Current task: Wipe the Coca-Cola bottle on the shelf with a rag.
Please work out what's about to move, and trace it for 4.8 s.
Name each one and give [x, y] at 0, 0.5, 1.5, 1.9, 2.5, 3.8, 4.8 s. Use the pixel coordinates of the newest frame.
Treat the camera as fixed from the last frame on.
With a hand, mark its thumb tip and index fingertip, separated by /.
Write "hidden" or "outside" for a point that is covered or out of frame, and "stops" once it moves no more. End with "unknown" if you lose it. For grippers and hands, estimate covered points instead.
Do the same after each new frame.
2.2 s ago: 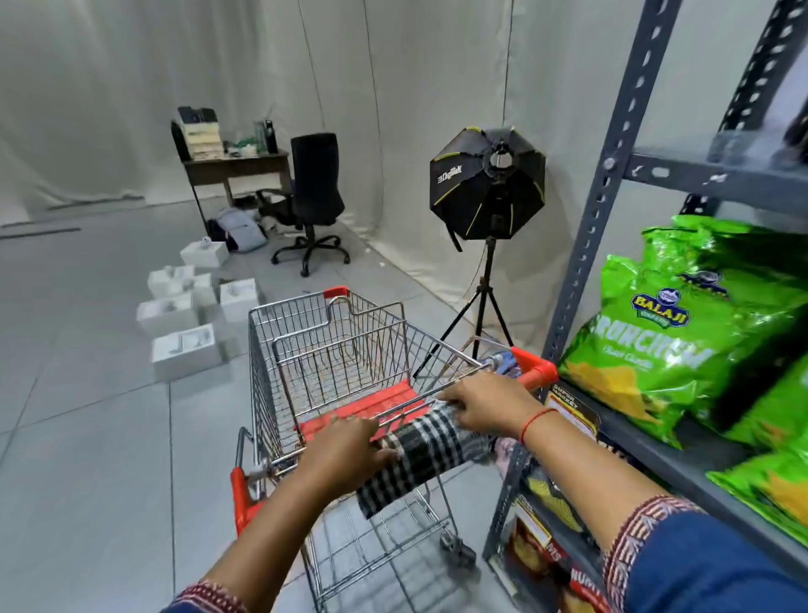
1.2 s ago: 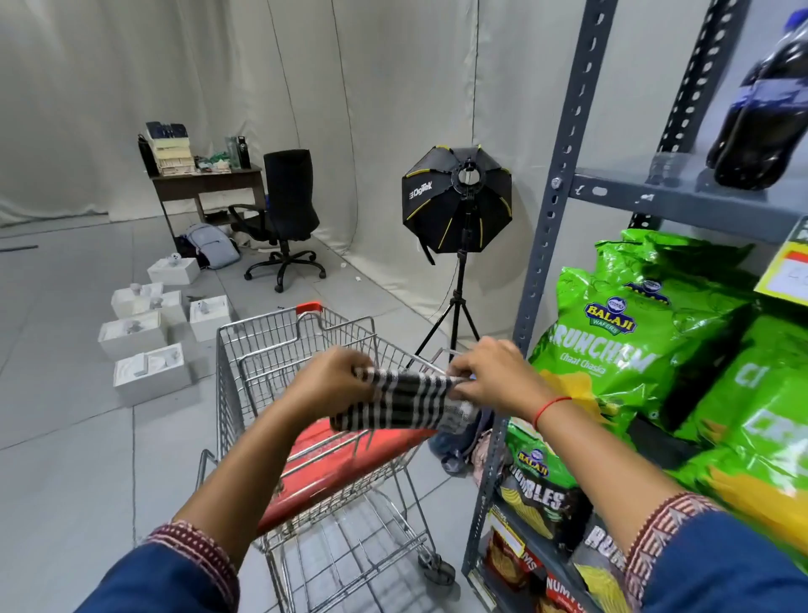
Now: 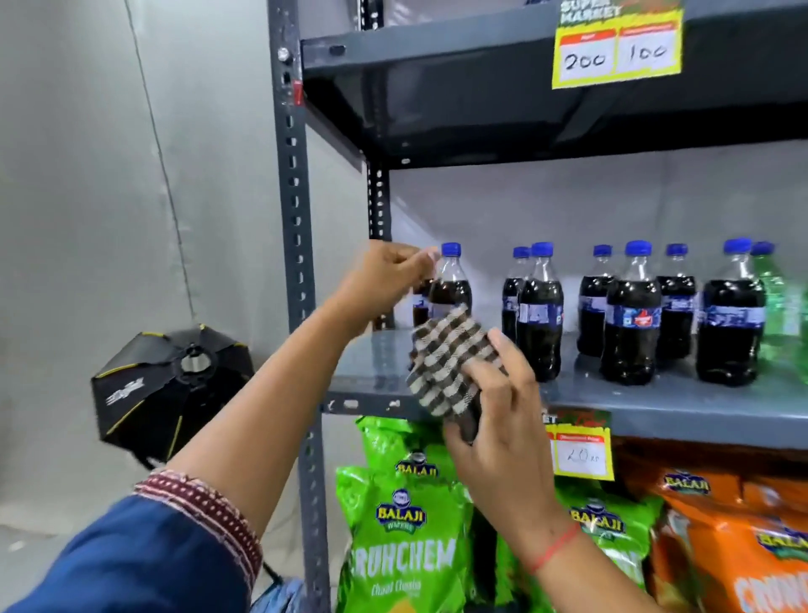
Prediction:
black and white checkered rag: [452, 367] [433, 342] [483, 358] [476, 344] [470, 340] [480, 355] [551, 298]
left hand: [440, 254]/[444, 283] [468, 247]/[472, 250] [467, 249]/[474, 253] [467, 248]/[474, 255] [462, 246]/[472, 253] [463, 245]/[472, 252] [554, 239]/[545, 256]
right hand: [448, 410]/[467, 365] [450, 364]/[427, 329] [439, 357]/[407, 333] [454, 340]/[423, 300] [451, 356]/[448, 288] [450, 368]/[413, 358] [565, 306]/[529, 275]

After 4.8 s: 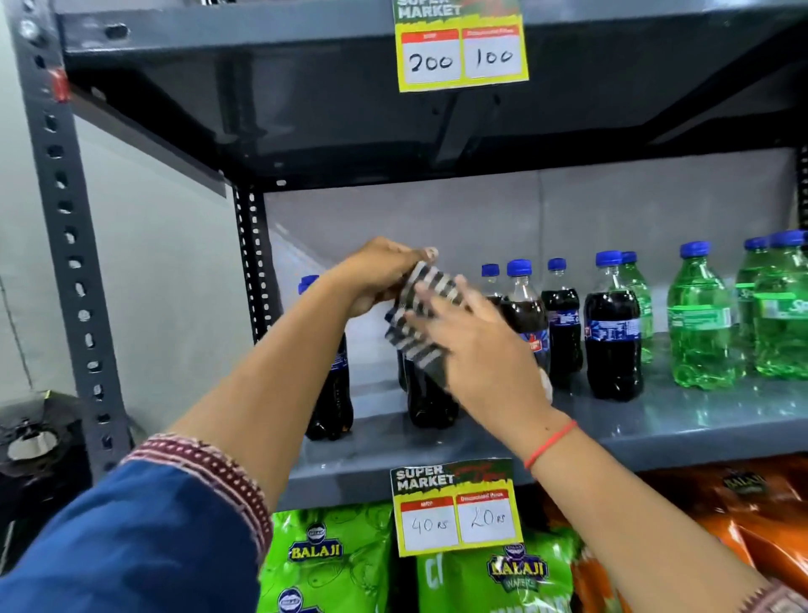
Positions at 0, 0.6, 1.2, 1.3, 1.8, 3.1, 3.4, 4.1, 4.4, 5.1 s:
black and white checkered rag: [436, 326] [427, 350] [429, 348] [429, 356] [433, 349] [461, 406] [458, 368] [529, 348] [521, 332] [523, 347]
left hand: [436, 257]/[428, 277] [434, 270]/[439, 275] [435, 268]/[439, 279] [433, 267]/[436, 279] [436, 267]/[439, 277] [436, 263]/[438, 273] [438, 266]/[438, 276] [519, 252]/[528, 261] [523, 256]/[531, 263] [525, 257]/[533, 264]
right hand: [452, 334]/[409, 302] [432, 376]/[392, 346] [440, 361]/[398, 323] [436, 374]/[395, 326] [437, 357]/[428, 298] [434, 407]/[393, 405] [500, 377]/[439, 336] [523, 397]/[509, 359] [521, 376]/[504, 344] [534, 374]/[509, 369]

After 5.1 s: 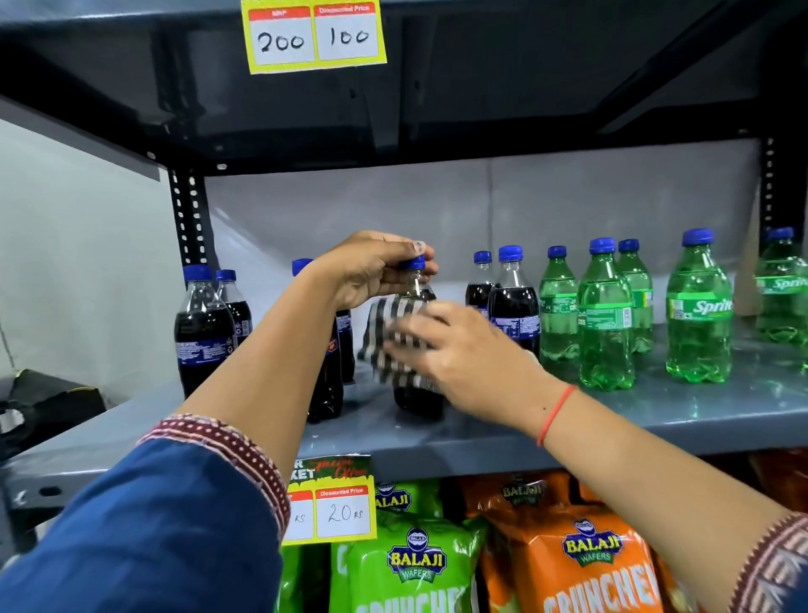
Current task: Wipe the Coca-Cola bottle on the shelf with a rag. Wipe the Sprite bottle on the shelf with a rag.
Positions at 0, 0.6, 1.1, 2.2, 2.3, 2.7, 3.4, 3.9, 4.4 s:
black and white checkered rag: [410, 341] [423, 328] [444, 337] [441, 339] [444, 376] [443, 379] [617, 316] [624, 352] [607, 323]
left hand: [421, 249]/[432, 256] [421, 247]/[432, 256] [422, 248]/[433, 255] [422, 248]/[434, 255] [421, 248]/[431, 255] [423, 247]/[433, 254] [614, 157]/[614, 157] [618, 237]/[610, 245] [619, 237]/[617, 245]
right hand: [419, 369]/[395, 363] [450, 346]/[408, 326] [427, 338]/[447, 283] [393, 376]/[379, 362] [384, 403]/[379, 395] [413, 392]/[384, 383] [652, 331]/[594, 281] [624, 399]/[598, 389] [623, 336]/[580, 322]

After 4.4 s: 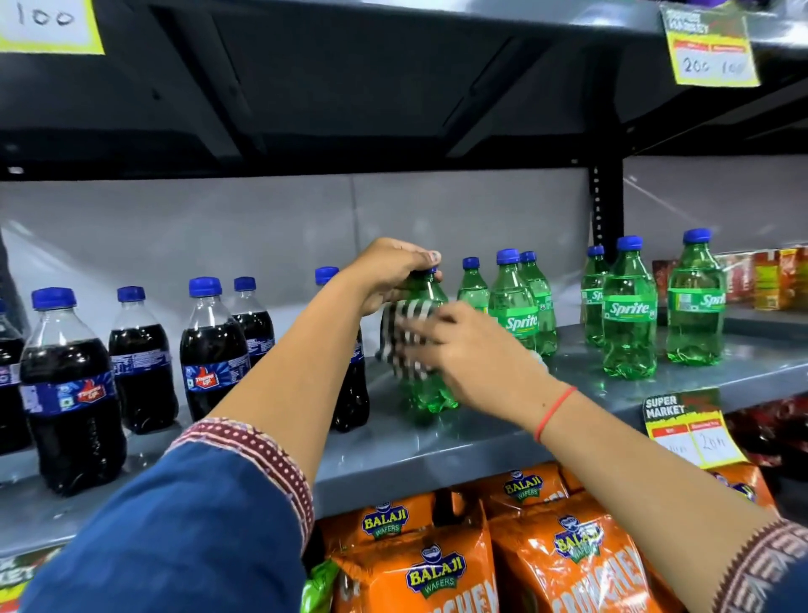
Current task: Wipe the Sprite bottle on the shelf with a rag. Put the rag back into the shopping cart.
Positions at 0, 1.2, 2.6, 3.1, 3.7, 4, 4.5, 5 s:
black and white checkered rag: [429, 344] [459, 352] outside hidden hidden hidden hidden hidden
left hand: [437, 258]/[440, 265] [437, 257]/[438, 263] [142, 516]/[152, 495] unknown
right hand: [444, 357]/[405, 344] [440, 363]/[446, 292] [221, 575]/[199, 559] unknown

